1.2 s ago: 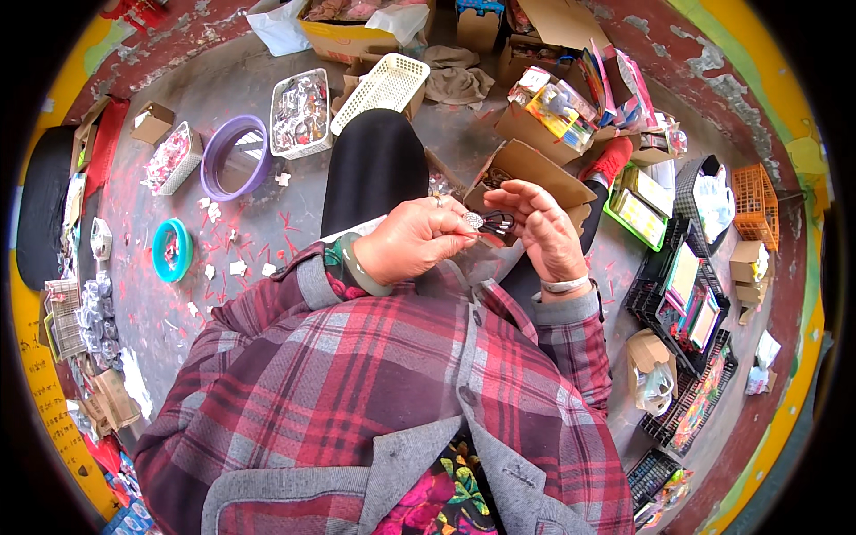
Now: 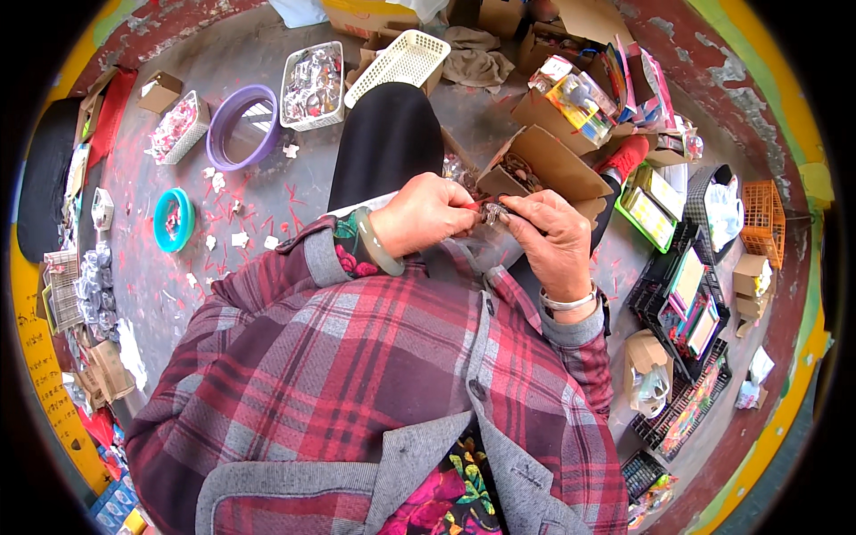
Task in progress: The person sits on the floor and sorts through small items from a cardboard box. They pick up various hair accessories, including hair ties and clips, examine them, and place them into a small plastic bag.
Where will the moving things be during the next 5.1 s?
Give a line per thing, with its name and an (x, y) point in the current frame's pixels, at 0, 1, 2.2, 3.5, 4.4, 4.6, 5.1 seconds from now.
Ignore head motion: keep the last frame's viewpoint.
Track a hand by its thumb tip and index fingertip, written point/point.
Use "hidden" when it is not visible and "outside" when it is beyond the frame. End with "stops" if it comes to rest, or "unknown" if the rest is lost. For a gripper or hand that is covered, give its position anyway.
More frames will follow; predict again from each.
dark hair ties with metal ornament: (494, 214) (499, 220) (481, 229) (496, 210) (495, 197) (499, 201) (491, 202)
small clear plastic zip bag: (488, 242) (484, 244) (485, 241) (502, 216) (498, 211) stops
left hand: (476, 218)/(476, 225) (483, 209)/(493, 218) (484, 198)/(498, 209) (485, 170)/(499, 175) (474, 161)/(492, 168) (481, 168)/(497, 173) (473, 165)/(491, 169)
right hand: (510, 220)/(508, 199) (501, 225)/(504, 214) (510, 217)/(497, 196) (519, 200)/(511, 204) (511, 201)/(503, 207) (514, 203)/(505, 206) (514, 204)/(505, 218)

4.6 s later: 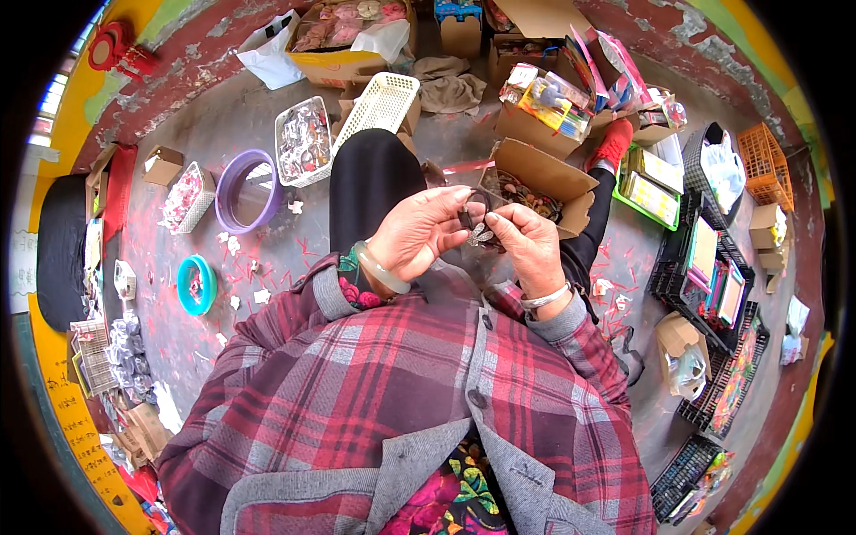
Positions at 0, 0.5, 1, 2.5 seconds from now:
dark hair ties with metal ornament: (477, 219) (471, 221) (483, 245) (485, 250)
small clear plastic zip bag: (480, 229) (475, 231) (487, 242) (494, 247)
left hand: (453, 193)/(470, 193) (445, 191)/(463, 191) (465, 210)/(483, 216) (478, 233)/(492, 233)
right hand: (492, 218)/(486, 223) (493, 219)/(489, 234) (512, 210)/(501, 221) (522, 223)/(519, 219)

